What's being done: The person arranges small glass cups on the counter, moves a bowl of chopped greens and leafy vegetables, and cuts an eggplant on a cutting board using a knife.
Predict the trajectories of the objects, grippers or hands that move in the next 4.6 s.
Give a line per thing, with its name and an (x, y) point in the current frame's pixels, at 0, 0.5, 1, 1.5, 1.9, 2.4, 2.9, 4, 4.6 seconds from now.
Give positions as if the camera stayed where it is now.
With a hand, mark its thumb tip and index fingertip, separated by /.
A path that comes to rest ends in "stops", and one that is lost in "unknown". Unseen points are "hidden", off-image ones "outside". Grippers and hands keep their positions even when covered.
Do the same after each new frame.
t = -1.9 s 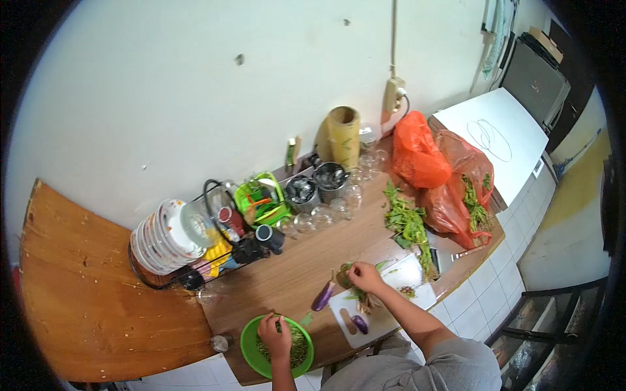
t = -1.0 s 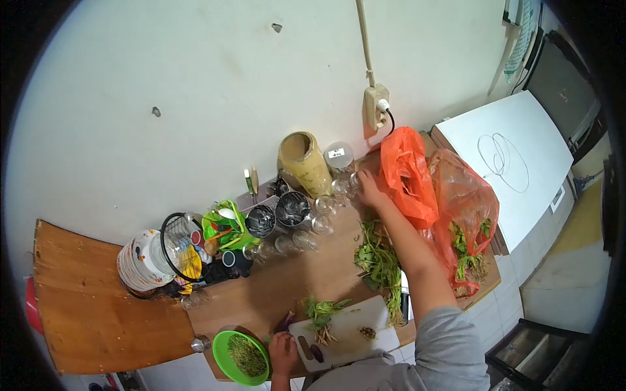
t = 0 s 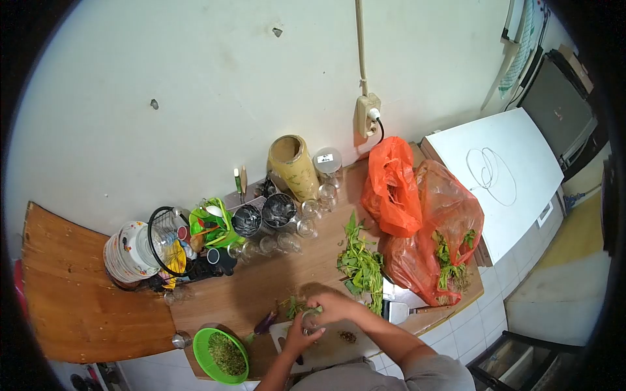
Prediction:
clear glass tumbler: (311, 321) (287, 347) (280, 355) (239, 357) (166, 335) (161, 319) (165, 312) stops
clear glass tumbler: (328, 194) (326, 190) (352, 205) (300, 281) (205, 300) (189, 310) (186, 312) (183, 311) (187, 319)
left hand: (325, 333)/(311, 313) (301, 352)/(284, 339) (293, 360)/(273, 345) (252, 362)/(238, 344) (174, 338)/(165, 328) (167, 321)/(157, 316) (171, 316)/(161, 311) (168, 316)/(159, 310) (166, 318)/(158, 311)
right hand: (313, 320)/(307, 303) (319, 196)/(334, 185) (340, 208)/(355, 195) (278, 296)/(291, 279) (188, 314)/(189, 297) (175, 323)/(174, 308) (174, 324)/(173, 309) (175, 321)/(172, 305) (176, 327)/(176, 315)

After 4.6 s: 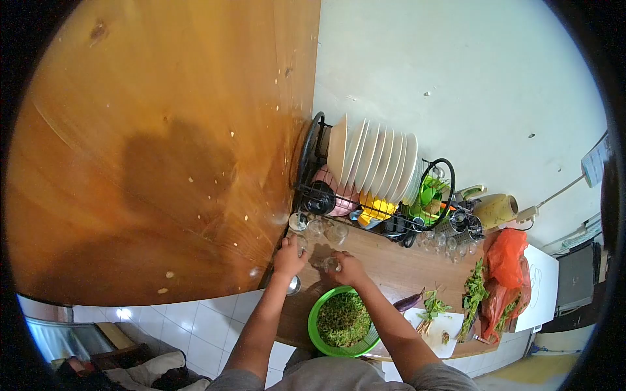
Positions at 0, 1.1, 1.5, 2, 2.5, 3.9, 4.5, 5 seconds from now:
clear glass tumbler: (332, 265) (327, 248) stops
left hand: (307, 252)/(295, 235) (306, 254)/(289, 244) (312, 247)/(290, 240) (310, 251)/(291, 236) (306, 275)/(301, 271) (435, 332)/(430, 332) stops
right hand: (327, 271)/(332, 256) (322, 253)/(332, 238) (319, 248)/(329, 238) (323, 251)/(334, 236) (341, 251)/(352, 232) (468, 294)/(468, 294) (478, 257)/(484, 244) (472, 254)/(476, 238)

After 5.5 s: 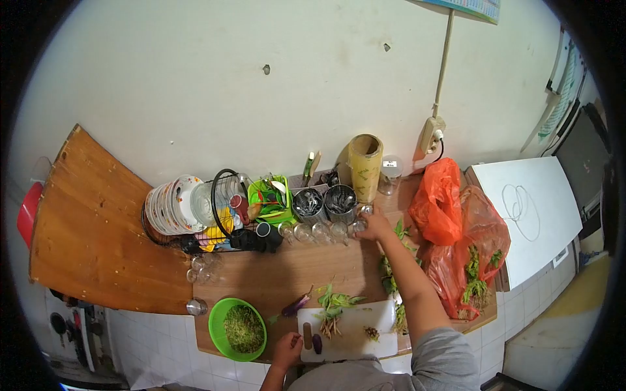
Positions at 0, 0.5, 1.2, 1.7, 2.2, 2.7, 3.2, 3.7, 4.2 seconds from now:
small clear glass cup: (366, 210) (368, 222) (367, 222) (365, 227) (366, 228) (371, 232) (377, 232) (373, 241) (321, 267)
clear glass mug: (357, 228) (359, 237) (357, 238) (356, 239) (356, 238) (361, 241) (367, 239) (363, 245) (322, 274)
left hand: (302, 339)/(300, 338) (304, 348)/(300, 347) (297, 350)/(295, 348) (298, 351)/(295, 349) (296, 353)/(293, 351) (297, 354)/(295, 352) (300, 354)/(298, 352) (302, 351)/(300, 349) (295, 340)/(294, 343)
right hand: (357, 236)/(360, 215) (358, 248)/(362, 225) (351, 254)/(360, 224) (350, 254)/(360, 226) (353, 252)/(361, 225) (356, 250)/(367, 228) (361, 246)/(376, 225) (356, 258)/(368, 232) (313, 286)/(323, 260)

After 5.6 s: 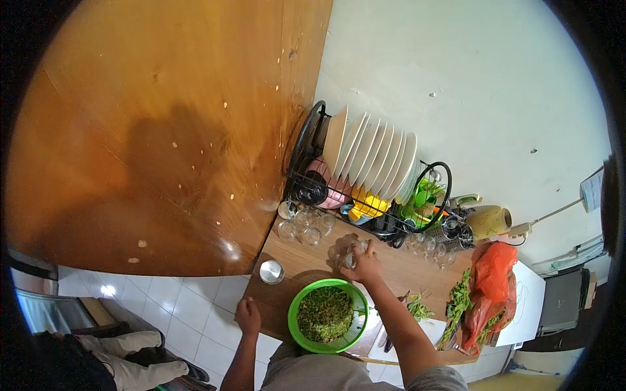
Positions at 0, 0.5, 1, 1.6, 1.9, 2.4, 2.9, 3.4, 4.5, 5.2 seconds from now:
small clear glass cup: (361, 246) (349, 238) (350, 236) (359, 246) (359, 245) (349, 237) (346, 233) stops
clear glass mug: (349, 260) (333, 249) (333, 247) (334, 250) (334, 250) (334, 250) (334, 250) (335, 251) (331, 244) (332, 242)
left hand: (251, 300)/(250, 304) (239, 290)/(240, 297) (239, 290)/(239, 297) (239, 292)/(240, 298) (239, 291)/(241, 298) (238, 291)/(240, 297) (237, 291)/(240, 297) (238, 294)/(240, 300) (241, 296)/(239, 301) (238, 291)/(240, 297)
right hand: (342, 270)/(354, 245) (327, 257)/(343, 233) (320, 253)/(345, 228) (356, 250)/(363, 239) (360, 238)/(371, 246) (351, 228)/(354, 242) (349, 223)/(354, 235) (333, 248)/(352, 244) (329, 247)/(341, 248) (332, 246)/(344, 247)

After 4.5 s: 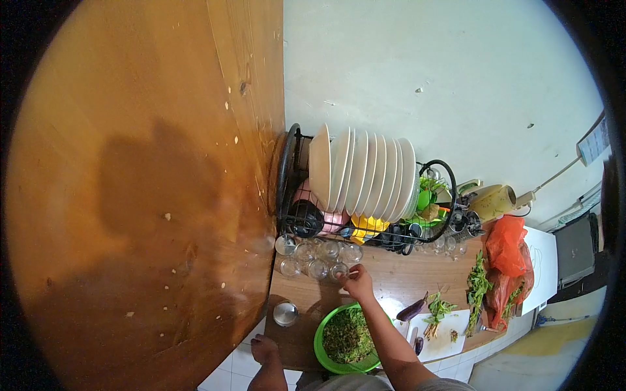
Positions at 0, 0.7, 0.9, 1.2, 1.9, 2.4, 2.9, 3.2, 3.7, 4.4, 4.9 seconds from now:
clear glass mug with handle: hidden hidden hidden hidden (466, 250) (464, 250) (461, 260) (447, 265) (427, 272) (397, 270) (380, 266)
left hand: (260, 336)/(260, 340) (256, 337)/(260, 341) (258, 337)/(262, 342) (256, 336)/(259, 340) (320, 336)/(318, 335) (343, 364)/(345, 364) (339, 389)/(343, 387) outside (264, 356)/(264, 359) (257, 342)/(258, 347) (253, 343)/(258, 347)
right hand: (338, 275)/(350, 272) (341, 273)/(353, 270) (352, 284)/(361, 281) (398, 293)/(401, 290) (467, 271)/(468, 271) (460, 261)/(460, 261) (452, 271)/(451, 270) (436, 276)/(435, 272) (412, 278)/(411, 273) (393, 282)/(404, 267) (373, 270)/(390, 269)

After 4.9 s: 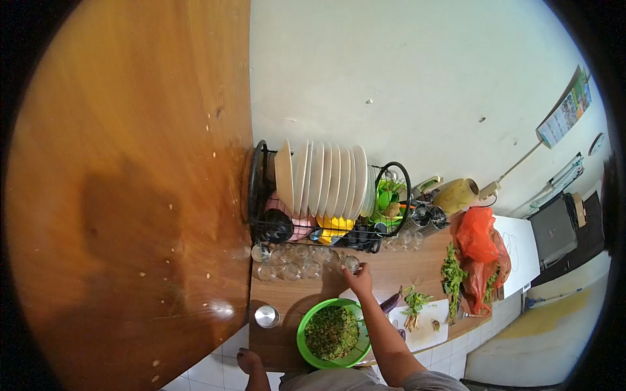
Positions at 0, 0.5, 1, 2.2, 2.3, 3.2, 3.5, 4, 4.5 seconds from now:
clear glass mug with handle: (415, 241) (415, 241) (415, 241) (410, 241) (409, 243) (381, 278) (349, 280) (337, 277) (331, 273)
left hand: (240, 349)/(245, 354) (242, 350)/(246, 353) (240, 346)/(244, 351) outside outside (262, 370)/(262, 371) (262, 357)/(251, 362) (266, 362)/(258, 359) (272, 364)/(265, 363)
right hand: (344, 268)/(360, 266) (345, 259)/(350, 257) (368, 271)/(363, 271) (409, 251)/(410, 252) (408, 251)/(409, 253) (378, 287)/(388, 288) (349, 287)/(357, 285) (333, 287)/(341, 284) (327, 284)/(336, 277)

